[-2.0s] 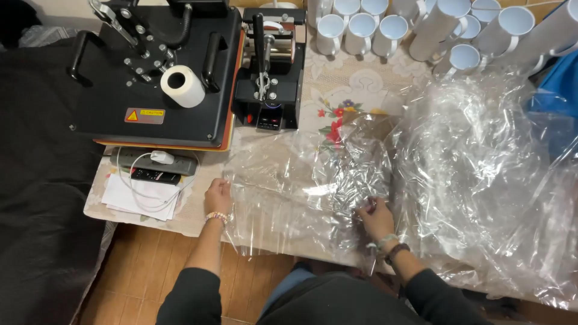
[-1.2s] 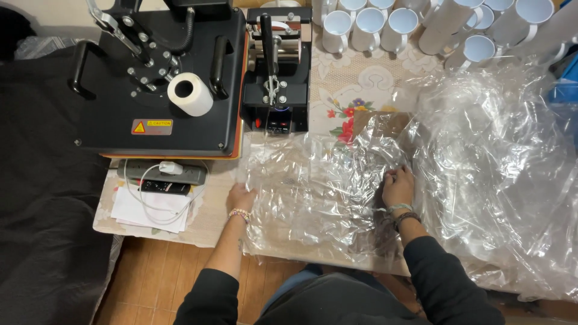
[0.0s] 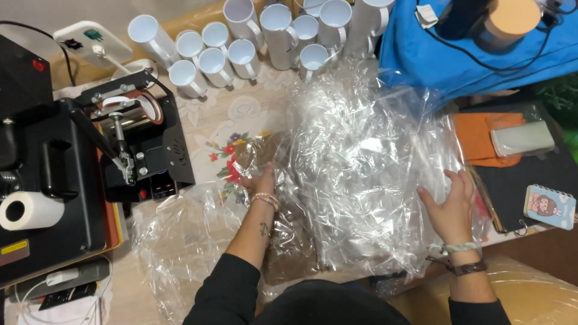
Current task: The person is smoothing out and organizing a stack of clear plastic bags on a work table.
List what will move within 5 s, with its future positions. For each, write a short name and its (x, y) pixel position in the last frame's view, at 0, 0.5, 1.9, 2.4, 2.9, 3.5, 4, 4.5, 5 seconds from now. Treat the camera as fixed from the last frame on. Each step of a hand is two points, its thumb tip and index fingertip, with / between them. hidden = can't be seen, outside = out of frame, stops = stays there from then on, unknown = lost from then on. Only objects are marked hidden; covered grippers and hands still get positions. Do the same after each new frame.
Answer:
crinkled clear plastic bag: (361, 172) (360, 170) (159, 258) (190, 252) (189, 291) (185, 228) (203, 230) (221, 237) (210, 217)
left hand: (272, 163)/(242, 184) (280, 164)/(279, 169) (63, 286)/(53, 288) (121, 296)/(90, 273) (187, 276)/(206, 225) (90, 233)/(101, 231) (95, 209)/(101, 217) (115, 270)/(99, 275) (88, 284)/(143, 227)
right hand: (421, 190)/(445, 172) (346, 222)/(359, 183) (246, 197)/(249, 196) (290, 183)/(291, 187) (175, 272)/(157, 284) (269, 185)/(268, 184) (294, 187)/(294, 192) (326, 190)/(333, 188) (312, 190)/(314, 182)

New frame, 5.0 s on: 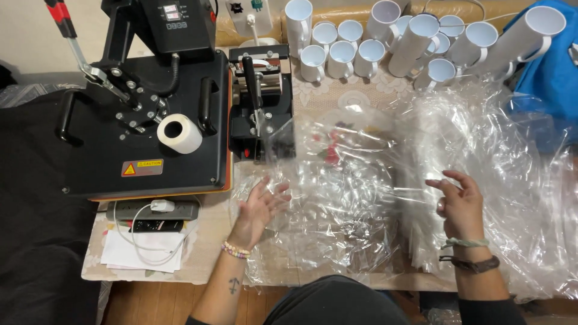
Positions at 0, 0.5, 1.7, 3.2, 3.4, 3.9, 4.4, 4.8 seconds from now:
crinkled clear plastic bag: (339, 181) (320, 216) stops
left hand: (243, 204)/(271, 175) (265, 224)/(248, 218) (248, 250)/(237, 230) (322, 260)/(315, 234) (280, 256)/(269, 232) (251, 238)/(237, 237) (250, 233)/(245, 230) (241, 220)/(240, 216)
right hand: (442, 181)/(444, 175) (378, 216)/(389, 194) (385, 232)/(392, 201) (322, 238)/(328, 213) (334, 232)/(345, 208) (342, 228)/(355, 205) (343, 228)/(355, 205) (346, 230)/(361, 209)

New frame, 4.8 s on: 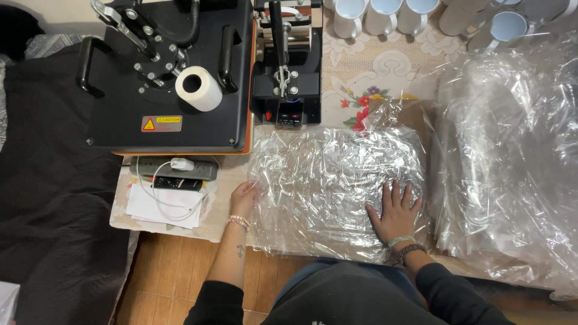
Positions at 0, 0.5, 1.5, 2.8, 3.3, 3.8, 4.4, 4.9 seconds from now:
crinkled clear plastic bag: (339, 191) (338, 191) (342, 191) (337, 192) (330, 191) (316, 185) stops
large pile of clear plastic bags: (510, 167) (510, 167) (510, 167) (510, 167) (510, 167) (510, 167) (510, 167) (539, 172)
left hand: (259, 187)/(258, 183) (254, 183)/(246, 179) (274, 177)/(276, 170) (252, 172)/(258, 173) (255, 170)/(253, 166) (512, 274)/(492, 232) outside (452, 155)/(427, 160)
right hand: (367, 206)/(385, 185) (367, 205)/(387, 184) (369, 204)/(389, 183) (373, 205)/(394, 183) (387, 205)/(406, 183) (512, 80)/(520, 60) outside outside

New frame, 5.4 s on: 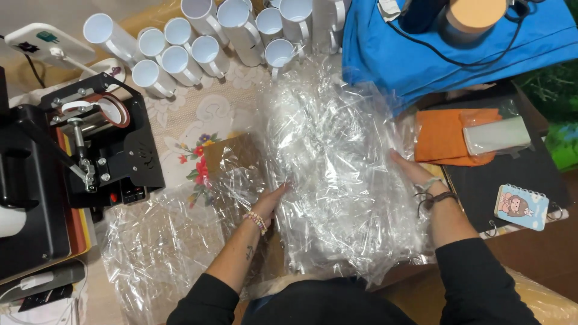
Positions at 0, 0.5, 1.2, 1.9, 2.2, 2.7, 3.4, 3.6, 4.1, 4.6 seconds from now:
crinkled clear plastic bag: (185, 244) (185, 244) (192, 247) (191, 247) (188, 250) (153, 270) stops
large pile of clear plastic bags: (343, 176) (368, 176) (377, 168) stops
smooth clear plastic bag: hidden hidden hidden hidden hidden (271, 149) (243, 204) (201, 227) (190, 226) (199, 232)
left hand: (291, 181)/(274, 190) (328, 201)/(324, 192) (268, 204)/(249, 192) (241, 248)/(220, 208) (223, 254)/(192, 228) (219, 251)/(188, 223) (175, 207)/(199, 169) (140, 221)/(176, 185) (117, 228)/(183, 202) (171, 238)/(207, 223)
right hand: (391, 146)/(393, 160) (413, 151)/(411, 151) (457, 153)/(482, 133) (291, 248)/(287, 233) (277, 213)/(283, 202) (276, 148)/(275, 154) (304, 167)/(301, 171) (265, 182)/(257, 189) (246, 199)/(242, 200) (248, 201)/(246, 207)

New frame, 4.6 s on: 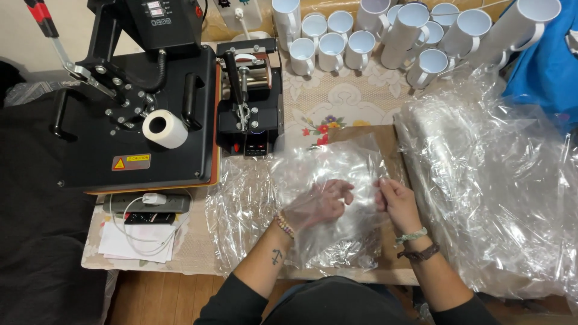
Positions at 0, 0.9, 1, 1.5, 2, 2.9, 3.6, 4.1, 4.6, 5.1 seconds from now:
smooth clear plastic bag: (330, 194) (302, 205) (301, 205) (315, 189) (300, 207) (319, 183) (404, 213) (356, 161) (332, 140) (309, 113)
left hand: (316, 189)/(342, 187) (243, 222)/(236, 204) (237, 212)/(244, 210) (232, 186)/(235, 183) (225, 220)/(230, 210) (269, 199)/(251, 160) (407, 167)/(384, 152) (340, 107)/(332, 106) (298, 64)/(289, 62) (221, 28)/(210, 28)
right hand: (382, 180)/(375, 185) (362, 200)/(363, 191) (361, 203)/(362, 195) (396, 185)/(395, 184) (360, 183)/(365, 182) (376, 190)/(369, 193) (408, 163)/(406, 149) (455, 160)/(449, 148) (452, 151)/(472, 99) (463, 140)/(466, 129)

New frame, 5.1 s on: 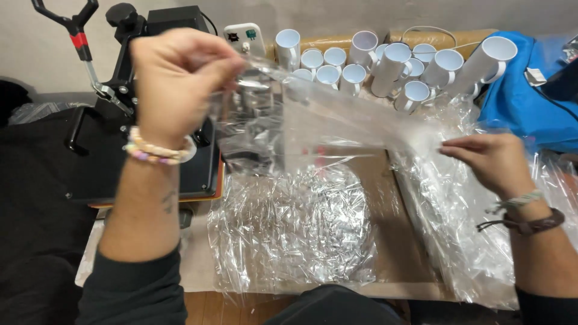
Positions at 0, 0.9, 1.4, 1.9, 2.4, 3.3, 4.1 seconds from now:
smooth clear plastic bag: (312, 126) (287, 124) (295, 119) (304, 177) (289, 177) (325, 206) (285, 188)
left hand: (247, 54)/(239, 54) (209, 8)/(211, 20) (206, 146)/(255, 150) (222, 175)/(226, 183) (214, 190)/(206, 167) (273, 189)/(259, 149) (229, 205)/(233, 194)
right hand: (443, 154)/(445, 145) (356, 134)/(332, 145) (367, 140)/(359, 152) (368, 141)/(362, 152) (334, 163)/(333, 153) (394, 192)/(394, 184) (358, 159)/(357, 139)

